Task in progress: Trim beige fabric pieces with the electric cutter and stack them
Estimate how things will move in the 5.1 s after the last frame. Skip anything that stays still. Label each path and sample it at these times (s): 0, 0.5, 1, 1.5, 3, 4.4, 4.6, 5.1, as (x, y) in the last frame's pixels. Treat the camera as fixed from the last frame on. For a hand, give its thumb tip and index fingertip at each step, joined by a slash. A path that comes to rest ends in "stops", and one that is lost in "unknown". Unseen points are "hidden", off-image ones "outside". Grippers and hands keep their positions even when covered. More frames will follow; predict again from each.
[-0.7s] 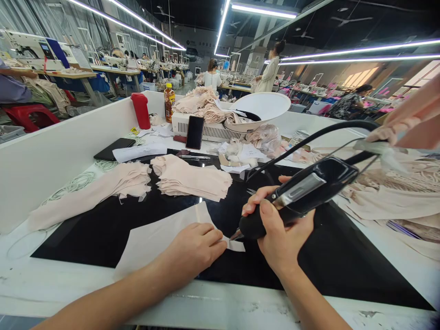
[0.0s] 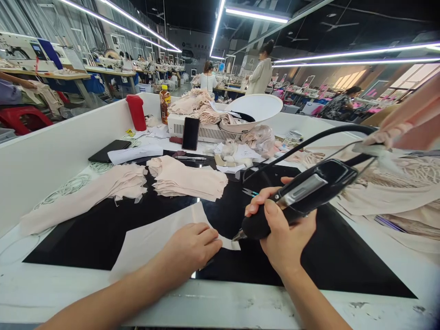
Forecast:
black electric cutter: (301, 195) (294, 199) (313, 205) (304, 198) (261, 177) (260, 179) (259, 179) (256, 178)
beige fabric piece: (164, 237) (164, 236) (164, 235) (163, 233) (187, 264) (182, 264) stops
left hand: (215, 245)/(221, 246) (216, 245)/(223, 245) (212, 246)/(221, 247) (215, 239)/(221, 238) (211, 257)/(216, 220) (206, 258)/(216, 222) (204, 257)/(205, 236) (202, 258)/(195, 239)
right hand: (263, 197)/(284, 183) (254, 202)/(276, 186) (269, 205)/(293, 189) (263, 200)/(287, 183) (232, 181)/(250, 175) (228, 185)/(246, 177) stops

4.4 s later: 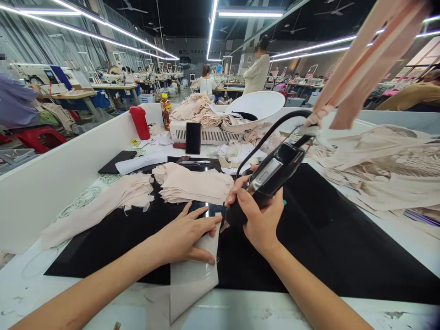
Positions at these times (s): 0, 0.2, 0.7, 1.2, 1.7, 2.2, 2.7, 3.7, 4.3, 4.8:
black electric cutter: (266, 181) (265, 181) (262, 180) (263, 186) (270, 194) (271, 197) (280, 198) (285, 201) (298, 214) (251, 169)
left hand: (218, 265)/(225, 226) (215, 263)/(215, 241) (214, 264)/(205, 245) (212, 267)/(205, 244) (213, 263)/(206, 244) (210, 262)/(209, 243) (210, 254)/(207, 238) (184, 248)/(201, 250) (202, 239)/(209, 239) (204, 240)/(211, 239)
right hand: (233, 189)/(251, 180) (231, 190)/(251, 182) (231, 188)/(249, 181) (229, 196)/(248, 185) (232, 205)/(251, 193) (235, 209)/(252, 186) (241, 208)/(258, 185) (246, 210)/(263, 186) (256, 221)/(270, 194) (220, 177)/(238, 165)

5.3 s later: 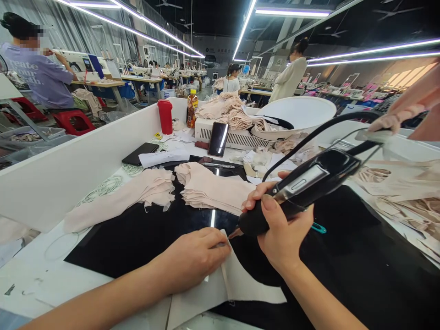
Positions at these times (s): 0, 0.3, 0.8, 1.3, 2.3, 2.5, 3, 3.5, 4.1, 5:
black electric cutter: (301, 190) (298, 189) (314, 200) (327, 206) (342, 218) (331, 217) (314, 215) (424, 270) (437, 278) (369, 241)
beige fabric piece: (214, 285) (213, 286) (211, 286) (211, 287) (217, 279) (216, 278) (214, 276) (199, 260) (194, 256) (192, 257)
left hand: (226, 256)/(229, 256) (225, 256)/(230, 254) (221, 256)/(229, 256) (223, 266)/(228, 261) (236, 280)/(234, 277) (234, 278)/(238, 276) (230, 279)/(236, 276) (251, 297)/(253, 290) (242, 299)/(249, 290) (239, 297)/(251, 287)
right hand: (259, 192)/(280, 180) (257, 194)/(279, 182) (266, 203)/(288, 188) (277, 209)/(298, 191) (289, 219)/(313, 203) (280, 220)/(307, 205) (268, 218)/(297, 207) (339, 261)/(374, 237) (336, 266)/(377, 245) (296, 239)/(334, 240)

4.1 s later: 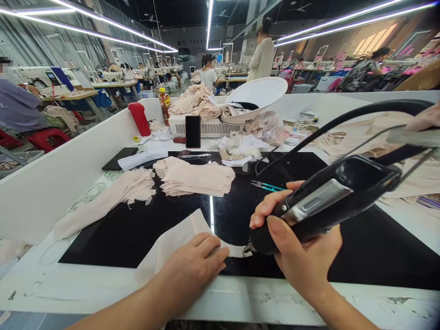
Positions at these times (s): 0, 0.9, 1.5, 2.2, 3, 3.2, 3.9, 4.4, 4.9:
black electric cutter: (324, 202) (291, 188) (273, 182) (272, 177) (282, 164) stops
beige fabric piece: (180, 238) (179, 240) (179, 240) (179, 240) (178, 259) (174, 265) (190, 177) (194, 181) (195, 183)
left hand: (223, 263)/(229, 255) (222, 262)/(230, 252) (225, 265)/(232, 251) (227, 264)/(232, 251) (210, 225)/(210, 232) (195, 200)/(197, 203) (177, 152)/(174, 150) (174, 168)/(170, 163) (128, 188)/(124, 183)
right hand: (263, 211)/(291, 189) (240, 200)/(264, 193) (227, 194)/(250, 179) (227, 187)/(248, 173) (237, 254)/(232, 262) (202, 243)/(206, 228) (216, 166)/(217, 166) (217, 172)/(214, 168) (197, 207)/(191, 211)

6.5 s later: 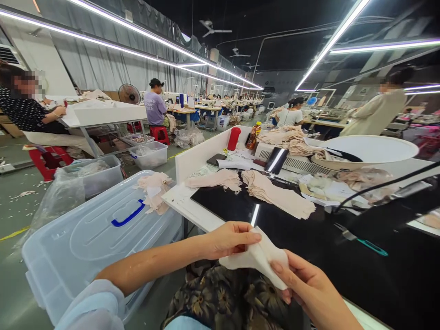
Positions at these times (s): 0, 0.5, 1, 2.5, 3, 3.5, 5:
black electric cutter: (395, 213) (395, 213) (395, 213) (395, 213) (416, 217) (416, 247) (407, 243)
beige fabric piece: (256, 257) (256, 263) (267, 247) (255, 213) stops
left hand: (266, 238)/(255, 242) (267, 237)/(252, 245) (254, 243)/(248, 250) (264, 235)/(271, 234) (280, 264)/(280, 260) (284, 255)/(280, 259) (286, 250)/(282, 251)
right hand: (268, 260)/(263, 265) (257, 288)/(252, 289) (280, 239)/(270, 240) unknown

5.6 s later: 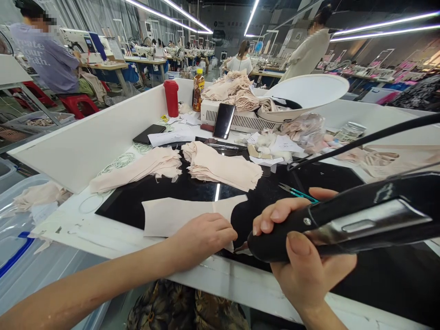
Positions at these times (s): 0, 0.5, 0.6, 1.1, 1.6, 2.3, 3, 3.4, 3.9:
black electric cutter: (354, 220) (354, 219) (354, 219) (356, 217) (347, 213) (341, 210) (354, 184) (334, 181) (327, 180)
beige fabric piece: (190, 215) (191, 215) (190, 215) (189, 215) (190, 215) (190, 215) (188, 230) (183, 230) (181, 229)
left hand: (229, 239)/(229, 245) (235, 245)/(234, 244) (234, 245)/(235, 245) (233, 246)/(232, 247) (234, 245)/(232, 248) (230, 238)/(233, 240) (230, 245)/(235, 243) (235, 240)/(243, 226) (236, 238)/(242, 226)
right hand: (286, 225)/(315, 193) (285, 224)/(313, 193) (285, 224)/(314, 193) (289, 218)/(318, 191) (278, 213)/(310, 190) (279, 213)/(309, 188) (309, 179)/(335, 175) (297, 177)/(321, 175) (290, 177)/(313, 175)

